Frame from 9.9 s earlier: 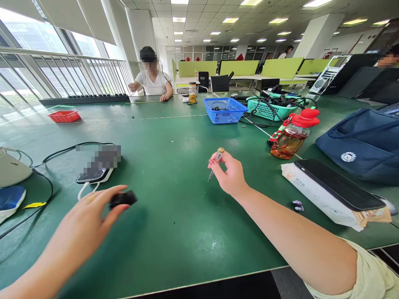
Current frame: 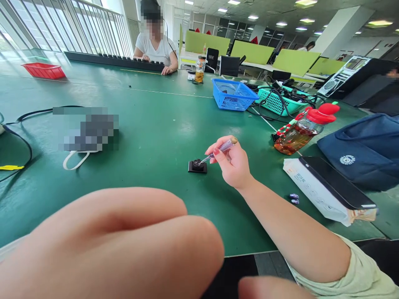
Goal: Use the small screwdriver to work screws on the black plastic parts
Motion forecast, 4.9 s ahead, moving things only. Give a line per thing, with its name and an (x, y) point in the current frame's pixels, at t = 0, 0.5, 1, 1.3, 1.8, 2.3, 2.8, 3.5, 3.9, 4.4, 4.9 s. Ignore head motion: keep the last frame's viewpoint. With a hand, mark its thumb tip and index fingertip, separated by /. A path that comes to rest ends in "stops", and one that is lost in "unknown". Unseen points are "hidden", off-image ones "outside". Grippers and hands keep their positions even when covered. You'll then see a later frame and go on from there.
small clear-handled screwdriver: (219, 150) (218, 150) (220, 149) (220, 147) (219, 146) (216, 152) (224, 144) (222, 144) (223, 143) (220, 144) (220, 145)
right hand: (215, 149)/(215, 150) (215, 148)/(215, 149) (214, 147)/(215, 149) (215, 145)/(215, 148) (216, 144)/(221, 134) (212, 156)/(213, 151) (222, 140)/(230, 136) (222, 133)/(227, 136) (222, 135)/(227, 134) (220, 135)/(225, 138) (219, 136)/(225, 139)

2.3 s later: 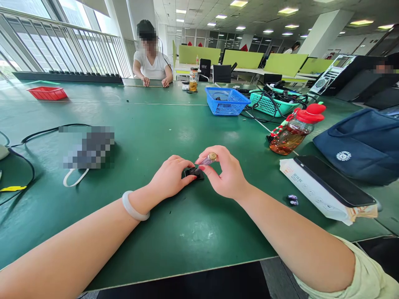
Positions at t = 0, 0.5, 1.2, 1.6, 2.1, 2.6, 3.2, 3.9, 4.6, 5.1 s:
small clear-handled screwdriver: (207, 161) (215, 152) stops
right hand: (203, 165)/(203, 161) (213, 148)/(220, 144) (214, 141)/(220, 143) (213, 143)/(218, 142) (213, 143)/(219, 144) (212, 144)/(219, 146) (207, 153)/(212, 148) (222, 139)/(219, 129) (224, 136)/(223, 131) (223, 136)/(220, 130)

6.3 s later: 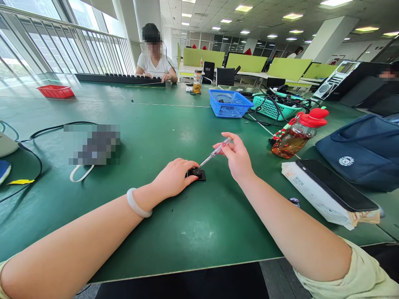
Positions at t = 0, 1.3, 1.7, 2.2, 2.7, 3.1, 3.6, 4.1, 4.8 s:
right hand: (220, 141)/(221, 136) (216, 144)/(220, 140) (217, 143)/(220, 142) (221, 141)/(220, 141) (217, 148)/(223, 132) (215, 146)/(221, 133) (221, 145)/(229, 128) (218, 145)/(225, 135) (222, 145)/(230, 137)

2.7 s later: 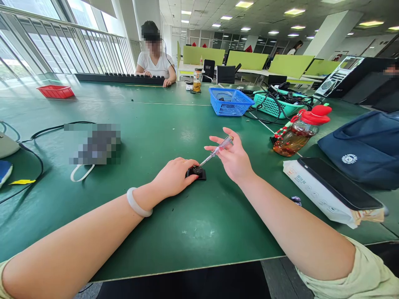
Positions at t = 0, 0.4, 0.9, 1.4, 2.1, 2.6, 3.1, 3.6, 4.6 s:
right hand: (217, 146)/(222, 130) (215, 145)/(221, 131) (221, 143)/(229, 126) (218, 143)/(224, 133) (222, 143)/(230, 135) (219, 142)/(229, 133) (218, 142)/(227, 137) (217, 148)/(223, 139) (221, 140)/(230, 140)

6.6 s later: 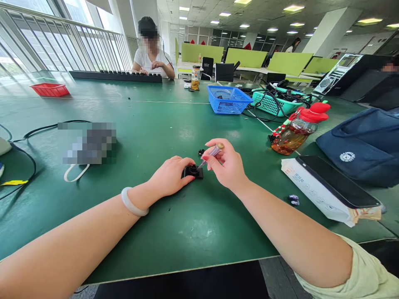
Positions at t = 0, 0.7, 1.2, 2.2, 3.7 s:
small clear-handled screwdriver: (211, 155) (217, 150) (212, 151) (214, 158) (205, 161)
right hand: (204, 154)/(207, 147) (215, 144)/(216, 145) (205, 148)/(211, 139) (202, 153)/(216, 153) (201, 163)/(201, 165)

